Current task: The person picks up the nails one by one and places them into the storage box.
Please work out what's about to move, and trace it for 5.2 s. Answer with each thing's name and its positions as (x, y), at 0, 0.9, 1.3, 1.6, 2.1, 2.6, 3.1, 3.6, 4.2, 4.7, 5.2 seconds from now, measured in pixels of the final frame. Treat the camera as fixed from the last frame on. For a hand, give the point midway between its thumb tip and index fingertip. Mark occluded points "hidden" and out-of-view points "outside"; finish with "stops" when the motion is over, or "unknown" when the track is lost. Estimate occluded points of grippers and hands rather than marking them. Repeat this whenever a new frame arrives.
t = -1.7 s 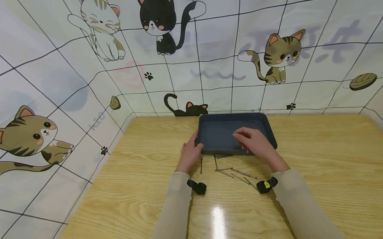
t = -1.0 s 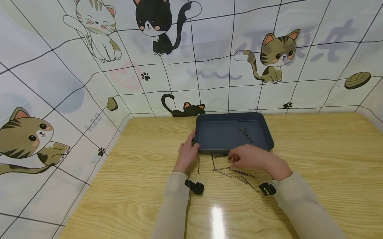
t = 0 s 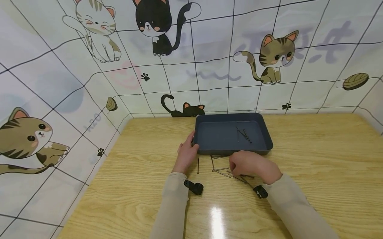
thin metal nail: (235, 173) (229, 164) (228, 159) (228, 145) (234, 135) (234, 132) (234, 132) (232, 132) stops
right hand: (238, 174) (227, 166) (225, 152) (227, 137) (237, 128) (238, 127) (236, 128) (235, 131) stops

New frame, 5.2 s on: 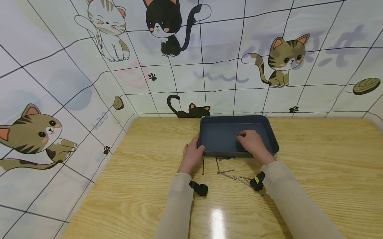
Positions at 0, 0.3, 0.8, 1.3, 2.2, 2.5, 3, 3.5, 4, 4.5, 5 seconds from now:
thin metal nail: (242, 181) (242, 181) (242, 181) (242, 181) (242, 181) (242, 181) (242, 181) (243, 182) (241, 178) (239, 173) (232, 163)
right hand: (239, 136) (240, 133) (242, 131) (241, 131) (234, 144) (234, 156) (238, 175) (243, 181) (243, 179) (240, 176) (234, 166)

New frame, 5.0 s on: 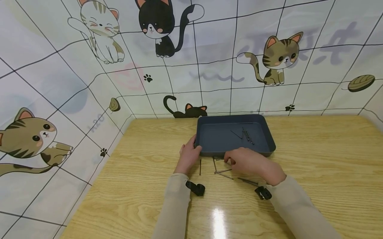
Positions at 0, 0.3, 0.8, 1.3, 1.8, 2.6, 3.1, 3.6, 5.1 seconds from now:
thin metal nail: (228, 163) (225, 158) (233, 150) (241, 139) (245, 136) (242, 138) (240, 140) stops
right hand: (230, 166) (227, 159) (230, 144) (241, 134) (247, 131) (245, 136) (245, 140) stops

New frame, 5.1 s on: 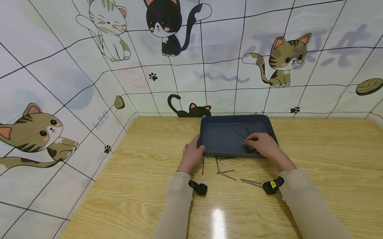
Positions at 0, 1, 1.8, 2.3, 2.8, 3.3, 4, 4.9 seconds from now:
thin metal nail: (251, 181) (251, 181) (251, 181) (252, 182) (251, 181) (247, 176) (241, 163) (241, 146)
thin metal nail: (254, 184) (254, 184) (254, 184) (254, 184) (254, 182) (250, 177) stops
right hand: (247, 142) (248, 139) (242, 175) (249, 185) (250, 181) (245, 175) (240, 164) (237, 144)

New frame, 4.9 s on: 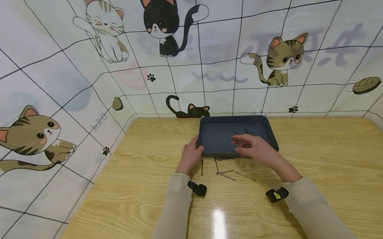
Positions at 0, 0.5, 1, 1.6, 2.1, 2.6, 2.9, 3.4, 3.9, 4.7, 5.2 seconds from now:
thin metal nail: (240, 146) (239, 141) stops
right hand: (236, 144) (241, 138) (244, 134) (242, 137) (240, 139) (240, 140) (240, 141) (241, 137) (242, 134) (239, 139) (237, 158)

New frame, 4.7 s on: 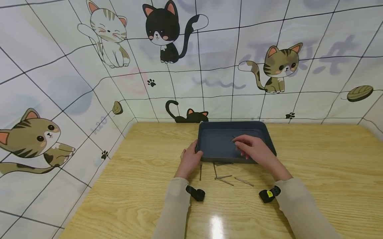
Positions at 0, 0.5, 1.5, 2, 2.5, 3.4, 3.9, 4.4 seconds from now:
thin metal nail: (223, 164) (223, 164) (228, 171) (229, 176) (229, 175) (233, 166) (237, 150) (240, 141)
thin metal nail: (222, 163) (222, 163) (227, 170) (229, 174) (231, 176) stops
right hand: (238, 143) (235, 162) (230, 174) (234, 178) (233, 179) (232, 165) (237, 146) (244, 135)

